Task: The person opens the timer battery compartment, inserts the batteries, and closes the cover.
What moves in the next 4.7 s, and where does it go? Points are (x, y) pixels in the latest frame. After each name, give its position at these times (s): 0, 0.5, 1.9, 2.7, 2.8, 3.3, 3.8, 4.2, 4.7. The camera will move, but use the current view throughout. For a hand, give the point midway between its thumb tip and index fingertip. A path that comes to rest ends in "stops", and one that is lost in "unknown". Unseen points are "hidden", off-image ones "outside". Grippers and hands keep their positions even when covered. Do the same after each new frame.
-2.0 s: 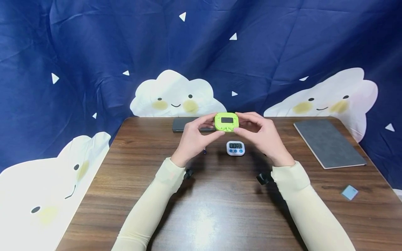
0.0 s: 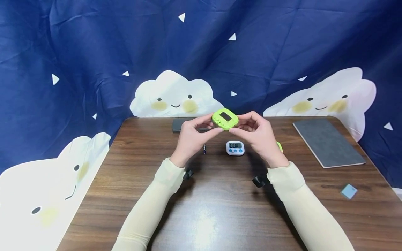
lime green digital timer: (225, 119) (221, 120) (224, 127) (219, 125) (218, 124) (195, 122) (177, 115) (174, 113) (172, 112)
lime green battery cover: hidden hidden (230, 127) (225, 125) (225, 125) (217, 132) (204, 165) (204, 168) (203, 169)
left hand: (223, 122) (223, 122) (225, 127) (220, 125) (219, 125) (197, 122) (180, 116) (177, 115) (175, 114)
right hand: (238, 125) (235, 125) (234, 121) (230, 119) (229, 118) (222, 128) (209, 161) (210, 164) (209, 155)

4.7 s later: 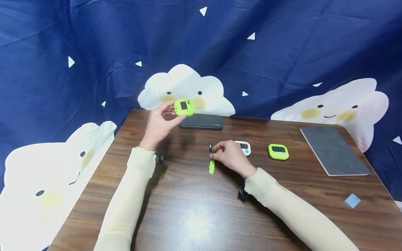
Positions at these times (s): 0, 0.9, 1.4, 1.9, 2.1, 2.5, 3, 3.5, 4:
lime green digital timer: (184, 107) (183, 108) (190, 111) (199, 116) stops
small black battery: (210, 146) (210, 146) (211, 132) (207, 115) stops
left hand: (186, 109) (185, 109) (192, 113) (201, 117) stops
right hand: (216, 153) (214, 147) (215, 133) (210, 117) (210, 118) (210, 117) (212, 113) stops

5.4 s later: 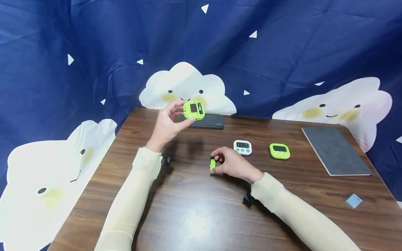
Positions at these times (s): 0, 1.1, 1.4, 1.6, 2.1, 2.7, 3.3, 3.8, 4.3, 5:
lime green battery cover: (213, 165) (211, 166) (213, 164) (214, 161) (216, 125) (208, 109) stops
right hand: (215, 164) (215, 167) (216, 165) (218, 162) (220, 125) (212, 109) (211, 111) (210, 111) (214, 103) (214, 109)

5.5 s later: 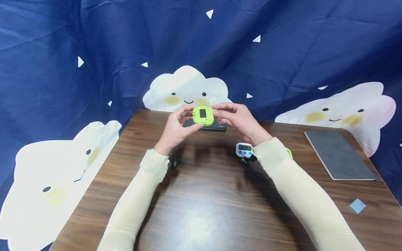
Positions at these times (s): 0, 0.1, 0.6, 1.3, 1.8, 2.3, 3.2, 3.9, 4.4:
lime green digital timer: (203, 116) (201, 114) (202, 114) (202, 112) (205, 112) (206, 112) (205, 118) (204, 143) (206, 145)
left hand: (204, 116) (203, 115) (204, 114) (198, 110) (202, 111) (205, 113) (205, 120) (204, 146) (205, 147)
right hand: (217, 110) (218, 110) (211, 115) (212, 115) (217, 111) (220, 110) (215, 122) (214, 146) (215, 147)

